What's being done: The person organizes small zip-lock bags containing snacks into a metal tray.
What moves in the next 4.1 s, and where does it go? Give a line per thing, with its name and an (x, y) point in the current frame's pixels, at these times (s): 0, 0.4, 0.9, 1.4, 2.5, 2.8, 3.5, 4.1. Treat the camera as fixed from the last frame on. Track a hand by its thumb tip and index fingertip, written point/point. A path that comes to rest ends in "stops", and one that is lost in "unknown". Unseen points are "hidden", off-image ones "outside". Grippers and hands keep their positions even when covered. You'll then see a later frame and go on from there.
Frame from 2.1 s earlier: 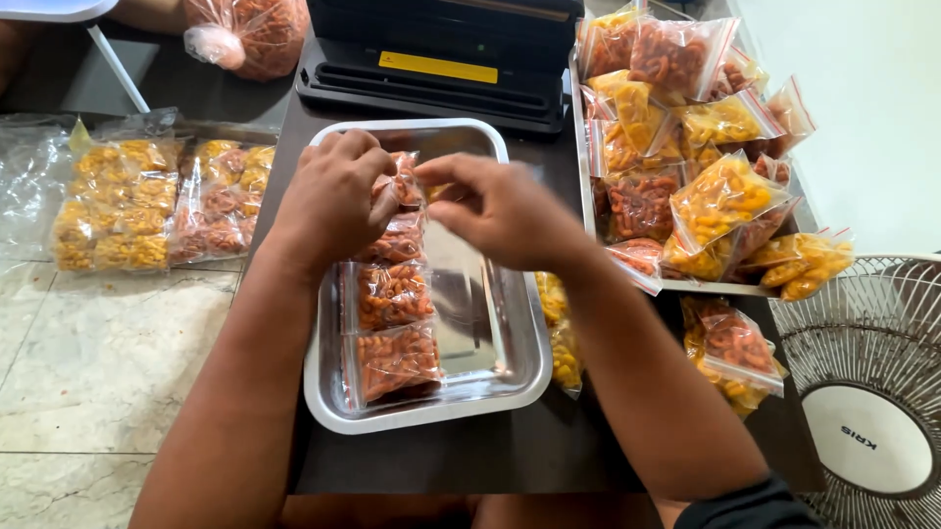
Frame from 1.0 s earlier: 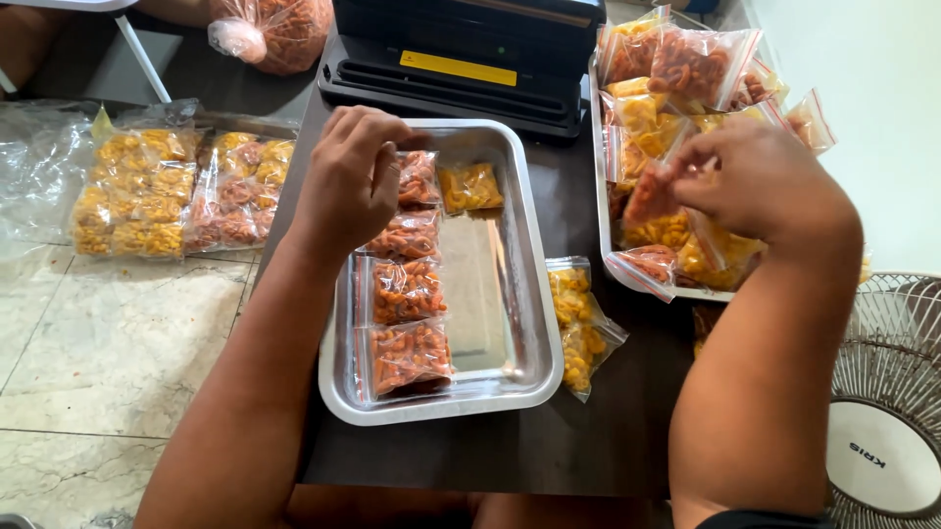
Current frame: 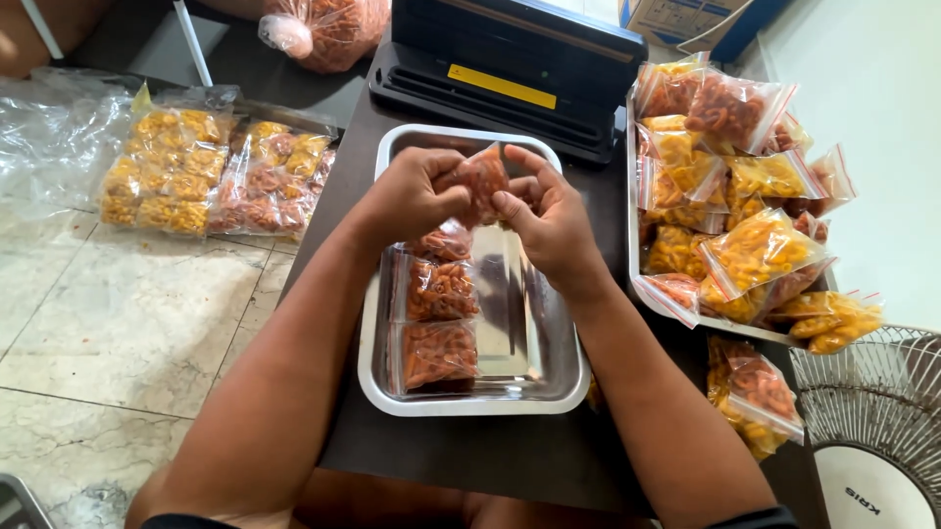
zip bag of red-orange snacks: (482, 181) (473, 186) (452, 225) (448, 231) stops
left hand: (469, 196)/(482, 184) (456, 166)/(456, 149) (440, 197)/(429, 186) (440, 198)/(437, 201) (443, 187)/(445, 184) (445, 185)/(447, 182) (500, 227)/(498, 131) (482, 190)/(483, 163)
right hand: (497, 197)/(503, 154) (485, 209)/(485, 194) (465, 240)/(457, 192) (472, 242)/(451, 215) (648, 234)/(647, 217) (646, 217)/(649, 209) (539, 161)/(532, 159) (513, 178)/(499, 167)

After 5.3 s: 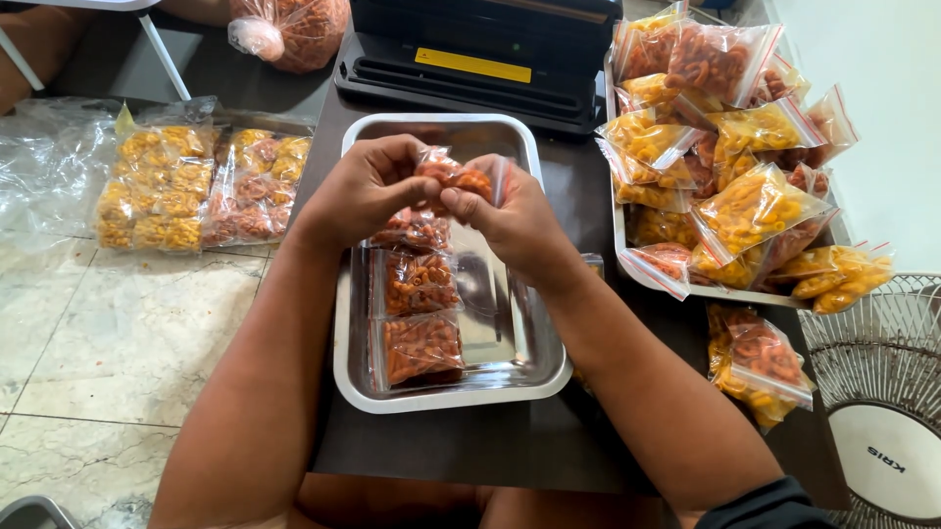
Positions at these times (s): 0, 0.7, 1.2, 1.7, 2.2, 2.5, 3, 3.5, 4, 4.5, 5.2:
zip bag of red-orange snacks: (457, 178) (444, 179) (443, 160) (451, 177) (444, 159) (454, 179) (437, 152) (449, 147) (421, 264) (420, 279) (400, 279)
left hand: (431, 185)/(433, 173) (416, 151)/(426, 161) (424, 183)/(440, 153) (435, 187)/(441, 165) (430, 182)/(433, 157) (442, 202)/(457, 189) (446, 181)/(454, 166) (441, 177)/(451, 161) (389, 235)/(390, 217) (366, 200)/(352, 185) (386, 158)/(362, 164)
right hand: (450, 195)/(450, 186) (456, 190)/(449, 183) (465, 174)/(463, 158) (464, 189)/(482, 138) (467, 183)/(492, 133) (471, 175)/(499, 121) (452, 195)/(467, 144) (479, 162)/(500, 130) (448, 248)/(450, 239) (439, 261)/(433, 235) (413, 299)/(421, 281)

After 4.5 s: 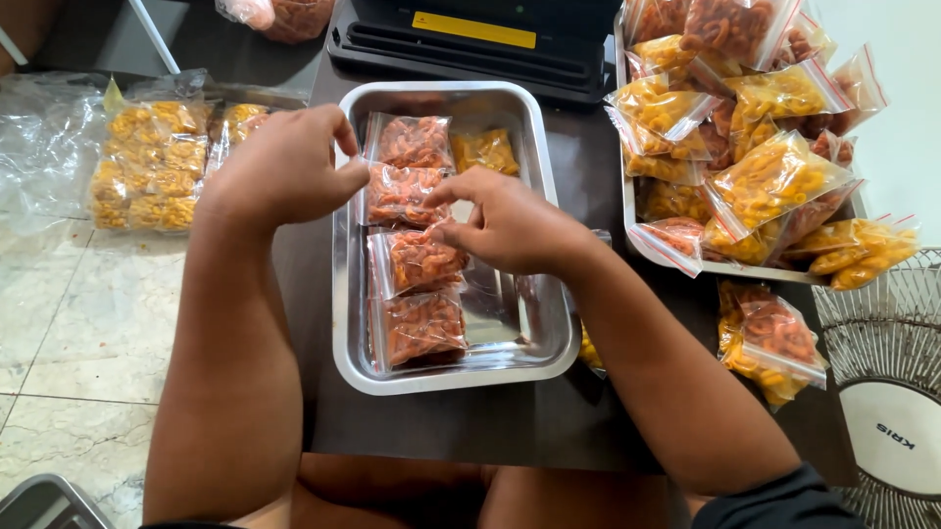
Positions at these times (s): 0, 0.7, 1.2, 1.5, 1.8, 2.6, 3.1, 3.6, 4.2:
zip bag of red-orange snacks: (421, 257) (400, 257) (389, 261) (388, 263) (412, 264) stops
zip bag of red-orange snacks: (732, 23) (732, 23) (732, 23) (732, 23) (732, 23) (728, 23) (464, 160) (431, 145) (444, 148)
left hand: (361, 175)/(346, 160) (381, 130)/(357, 137) (380, 128)/(353, 137) (376, 117)/(352, 129) (410, 134)/(392, 143) (414, 142)/(401, 146) (438, 159)/(445, 133) (406, 126)/(403, 134) (432, 163)/(443, 149)
right hand: (439, 238)/(432, 211) (413, 278)/(421, 259) (411, 299)/(409, 277) (411, 304)/(411, 280) (638, 72)/(672, 13) (729, 41)/(737, 39) (478, 134)/(475, 110) (469, 140)/(465, 120) (450, 173)/(455, 159)

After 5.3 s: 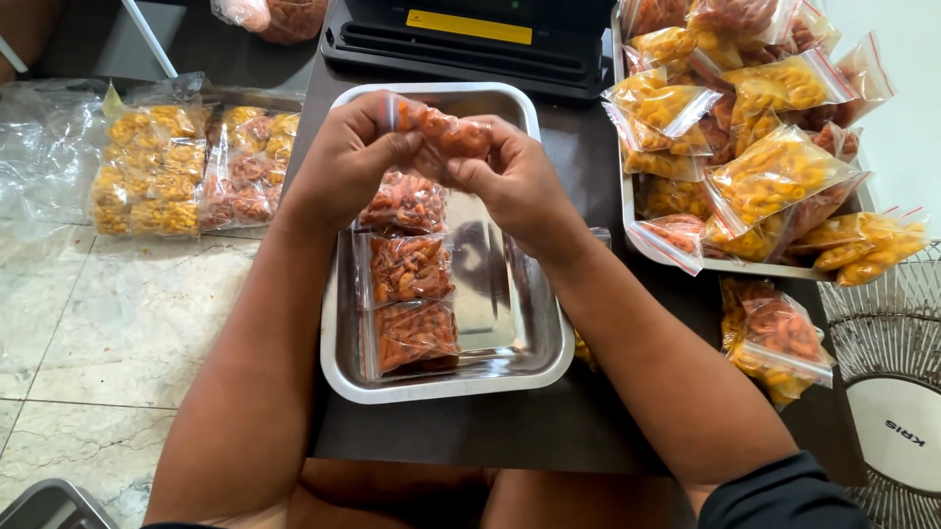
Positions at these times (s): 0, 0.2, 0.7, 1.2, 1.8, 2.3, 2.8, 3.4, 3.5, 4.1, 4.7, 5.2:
zip bag of red-orange snacks: (441, 135) (440, 142) (421, 162) (447, 121) (417, 125) (429, 174) (427, 182) (440, 147) (440, 148) (449, 155) (431, 176) (420, 203)
left hand: (416, 139)/(422, 132) (418, 132)/(430, 131) (412, 117)/(419, 124) (426, 151)/(427, 137) (404, 113)/(401, 110) (435, 144)/(415, 109) (439, 162)/(429, 122) (421, 144)/(423, 87) (426, 148)/(426, 85) (441, 160)/(439, 100) (441, 154)/(442, 97) (424, 184)/(429, 161)
right hand: (455, 164)/(451, 128) (450, 172)/(445, 155) (439, 182)/(426, 167) (449, 161)/(441, 139) (447, 168)/(449, 153) (459, 152)/(457, 151) (455, 170)/(459, 140) (474, 153)/(490, 147) (473, 152)/(482, 131) (480, 153)/(484, 98) (460, 160)/(469, 146) (465, 183)/(451, 160)

